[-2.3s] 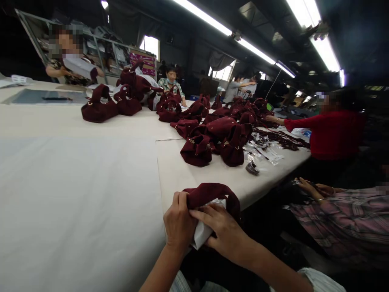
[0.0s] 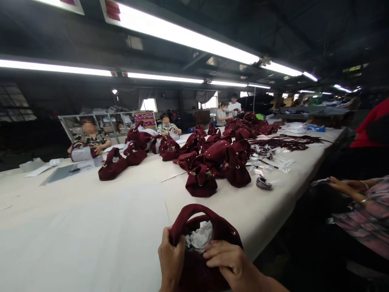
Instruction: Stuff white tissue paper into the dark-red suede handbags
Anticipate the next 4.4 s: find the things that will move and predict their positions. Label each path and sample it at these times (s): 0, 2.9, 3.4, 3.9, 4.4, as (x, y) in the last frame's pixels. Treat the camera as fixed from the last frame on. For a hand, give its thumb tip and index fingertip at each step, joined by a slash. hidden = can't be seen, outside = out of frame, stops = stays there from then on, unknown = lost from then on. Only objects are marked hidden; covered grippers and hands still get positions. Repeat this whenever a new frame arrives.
dark-red suede handbag: (205, 247) (158, 164) stops
crumpled white tissue paper: (200, 236) (157, 157) stops
dark-red suede handbag: (186, 161) (179, 151) (189, 164) (195, 234) (216, 233)
right hand: (218, 257)/(205, 260) (186, 144)/(188, 143) (203, 161)/(205, 163) (214, 221)/(210, 209) (226, 224)/(233, 207)

